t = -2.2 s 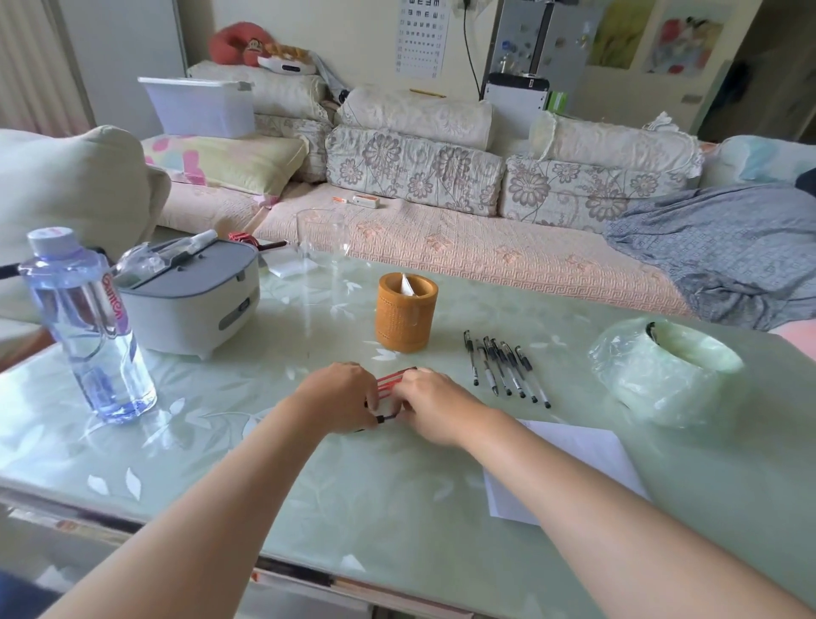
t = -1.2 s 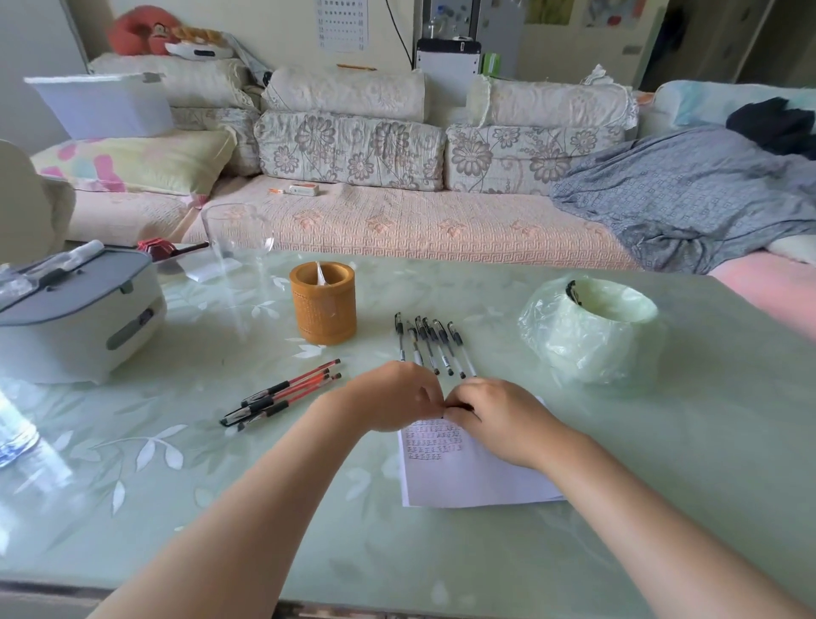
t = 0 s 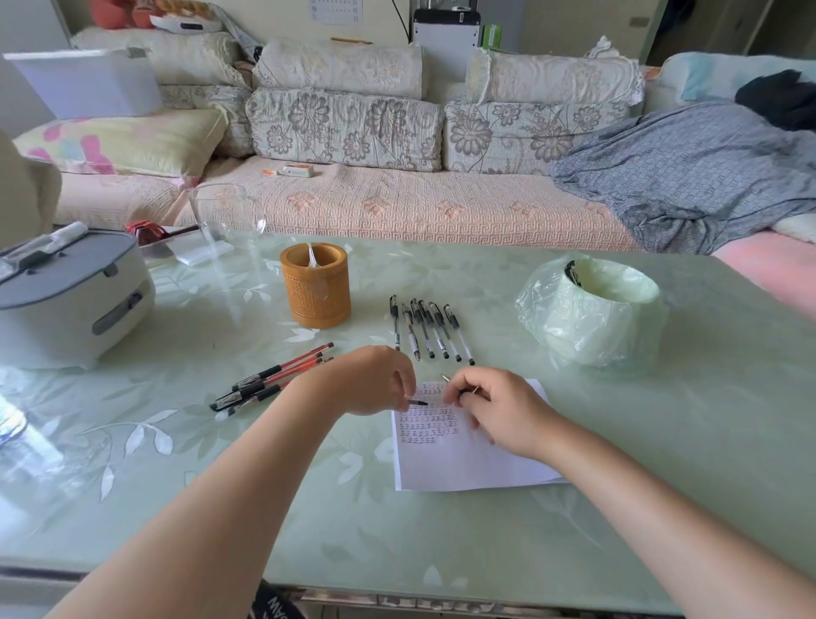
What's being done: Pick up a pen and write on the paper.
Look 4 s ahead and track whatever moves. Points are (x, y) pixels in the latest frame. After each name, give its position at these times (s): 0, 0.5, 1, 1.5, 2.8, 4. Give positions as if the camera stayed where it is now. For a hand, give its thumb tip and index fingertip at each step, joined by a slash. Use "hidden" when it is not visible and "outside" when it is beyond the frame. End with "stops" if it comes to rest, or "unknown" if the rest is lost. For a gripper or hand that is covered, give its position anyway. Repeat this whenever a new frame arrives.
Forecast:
black gel pen: (469, 389) (489, 387) (492, 416) (496, 420) (497, 427) (506, 395)
left hand: (409, 404)/(413, 395) (431, 417)/(421, 400) (438, 427)/(431, 402) (441, 429)/(432, 401) (441, 430)/(432, 402) (408, 418)/(416, 397)
right hand: (472, 392)/(444, 396) (458, 404)/(437, 407) (449, 432)/(459, 429) (449, 437)/(461, 432) (451, 440)/(464, 435) (456, 402)/(450, 396)

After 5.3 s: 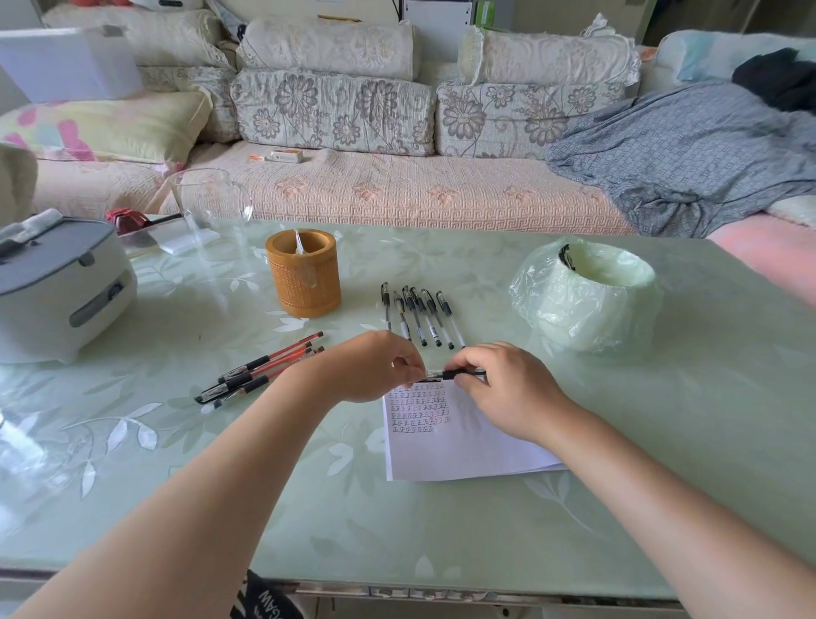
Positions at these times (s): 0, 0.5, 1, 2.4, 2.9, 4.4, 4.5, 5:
black gel pen: (462, 374) (466, 410) (451, 383) (446, 322) (430, 321) (436, 327) stops
red gel pen with black grip: (265, 368) (265, 368) (265, 368) (347, 350) (389, 344) (453, 373) (437, 373) (457, 382)
left hand: (421, 369)/(424, 376) (460, 412)/(454, 422) (434, 374)/(429, 389) (336, 339)/(340, 340) (391, 337)/(397, 336) (425, 360)/(422, 368) (425, 364)/(425, 371) (424, 379)/(426, 382)
right hand: (457, 373)/(445, 369) (434, 427)/(488, 417) (448, 398)/(446, 385) (455, 344)/(450, 327) (435, 334)/(421, 307) (436, 373)/(437, 369) (436, 367)/(433, 371) (430, 373)/(432, 377)

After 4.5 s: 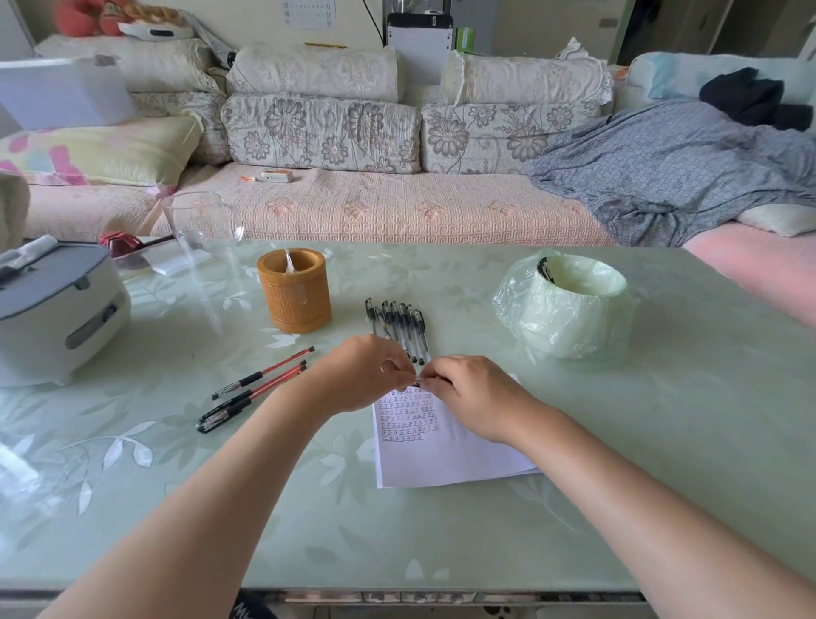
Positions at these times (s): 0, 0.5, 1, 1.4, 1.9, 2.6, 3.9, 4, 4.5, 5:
red gel pen with black grip: (422, 383) (441, 391) (479, 428) (480, 397) (476, 411) (474, 418) (479, 418) (478, 419) (488, 397) (472, 386)
left hand: (412, 375)/(412, 381) (411, 389)/(413, 392) (386, 400)/(394, 400) (416, 420)/(406, 396) (422, 423)/(409, 394) (427, 422)/(414, 394) (426, 422)/(414, 395) (426, 423)/(414, 394) (425, 424)/(414, 397) (396, 396)/(404, 398)
right hand: (422, 377)/(420, 381) (417, 383)/(419, 388) (452, 392)/(427, 389) (435, 401)/(427, 400) (433, 429)/(447, 426) (436, 433)/(445, 430) (436, 436)/(447, 433) (435, 436)/(445, 432) (439, 416)/(454, 414) (457, 378)/(436, 354)

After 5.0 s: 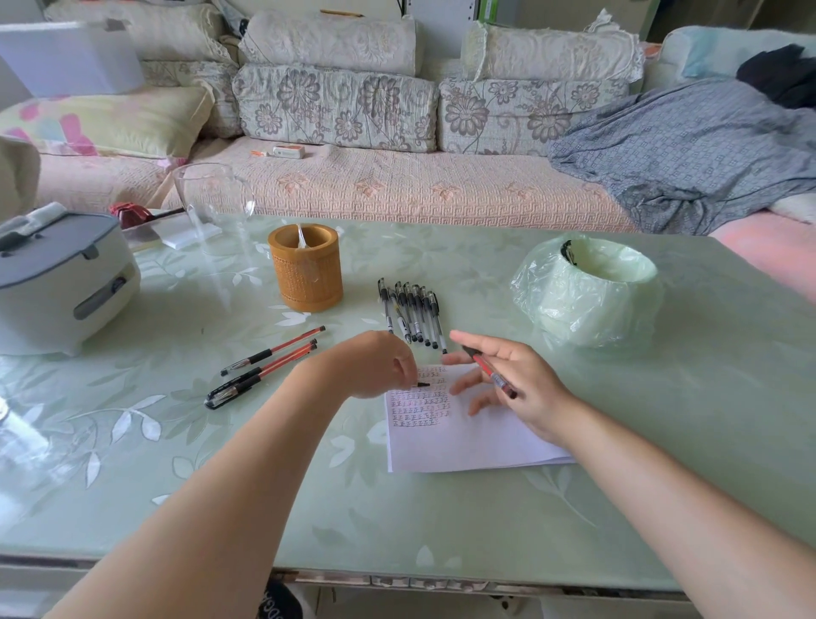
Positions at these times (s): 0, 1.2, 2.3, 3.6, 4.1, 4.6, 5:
red gel pen with black grip: (490, 371) (476, 395) (461, 315) (446, 321) stops
red gel pen with black grip: (261, 375) (261, 375) (261, 375) (261, 375) (248, 387) (320, 361) (394, 353)
left hand: (409, 379)/(417, 382) (464, 398)/(461, 405) (409, 330)/(401, 294) (267, 360)/(270, 350) (269, 387)/(271, 379) (315, 349)/(327, 361) (388, 356)/(388, 354)
right hand: (474, 363)/(452, 338) (439, 410)/(493, 401) (489, 353)/(481, 359) (321, 367)/(297, 347) (306, 369)/(283, 371) (371, 355)/(360, 352) (393, 354)/(393, 354)

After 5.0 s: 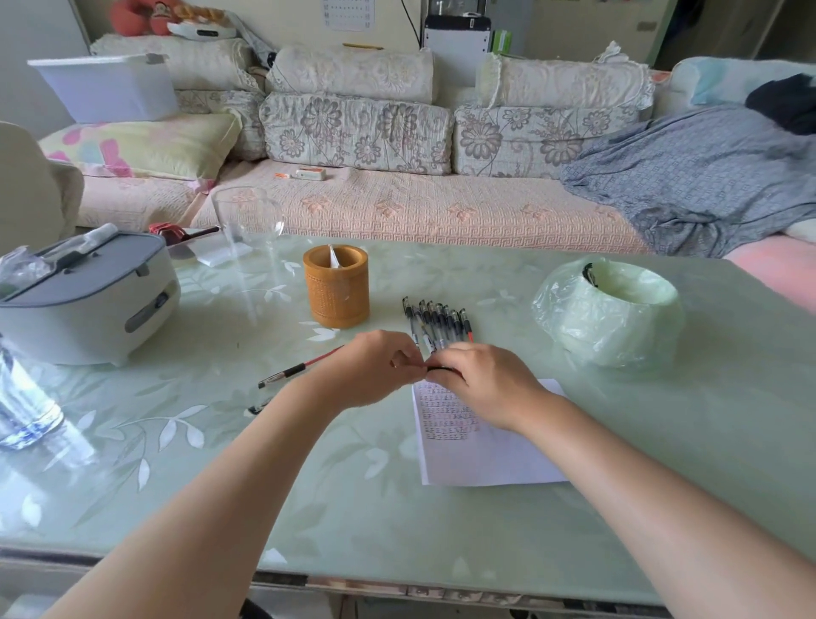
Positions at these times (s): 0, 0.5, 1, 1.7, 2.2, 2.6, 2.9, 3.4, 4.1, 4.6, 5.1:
red gel pen with black grip: (436, 369) (459, 376) (483, 384) (516, 379) (534, 414) (529, 414) (528, 417) (530, 420) (530, 419) (530, 420) (532, 396)
left hand: (420, 372)/(420, 369) (444, 378)/(444, 377) (443, 382)/(443, 380) (441, 416)/(438, 396) (463, 422)/(444, 397) (470, 424)/(449, 395) (471, 423)/(450, 394) (472, 423)/(450, 394) (471, 422)/(450, 394) (473, 423)/(451, 394) (447, 417)/(445, 393)
right hand: (425, 369)/(423, 370) (459, 371)/(455, 379) (467, 380)/(455, 374) (482, 386)/(462, 391) (484, 429)/(492, 424) (480, 430)/(492, 427) (480, 432)/(492, 430) (483, 434)/(495, 433) (482, 434)/(495, 432) (484, 438)/(495, 433) (482, 405)/(478, 400)

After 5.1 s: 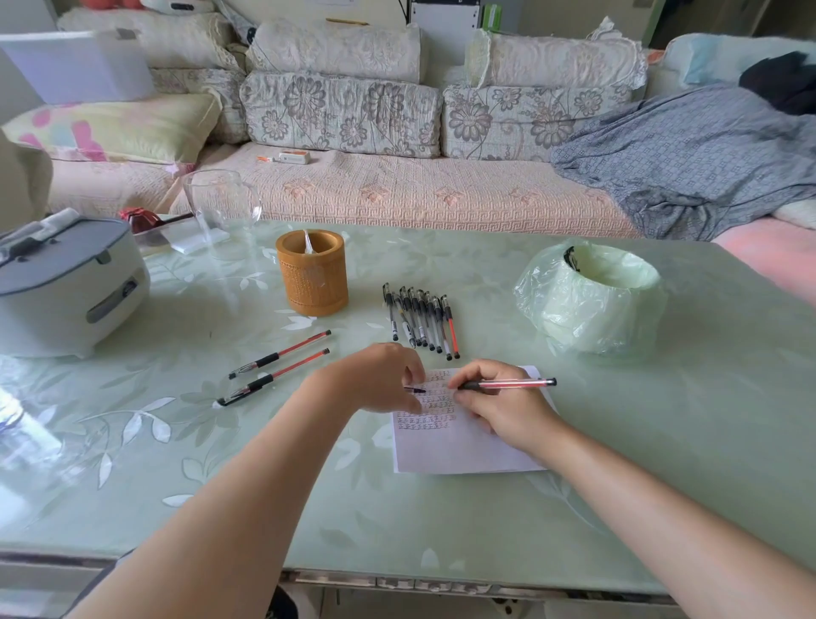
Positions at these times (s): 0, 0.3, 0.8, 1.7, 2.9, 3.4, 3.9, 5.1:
red gel pen with black grip: (505, 384) (486, 376) (481, 360) (484, 391) (476, 314) (461, 321) (431, 323) (431, 323)
red gel pen with black grip: (273, 376) (273, 376) (273, 376) (273, 376) (273, 376) (273, 376) hidden (373, 347)
left hand: (422, 406)/(422, 381) (409, 388)/(416, 386) (413, 361)/(419, 358) (462, 394)/(447, 410) (427, 341)/(414, 311) (443, 399)/(436, 362) (331, 357)/(334, 339) (354, 351)/(350, 354)
right hand: (458, 394)/(453, 389) (477, 369)/(451, 345) (466, 367)/(459, 357) (437, 404)/(488, 402) (487, 350)/(487, 348) (466, 336)/(479, 350) (363, 355)/(349, 347) (359, 349)/(354, 344)

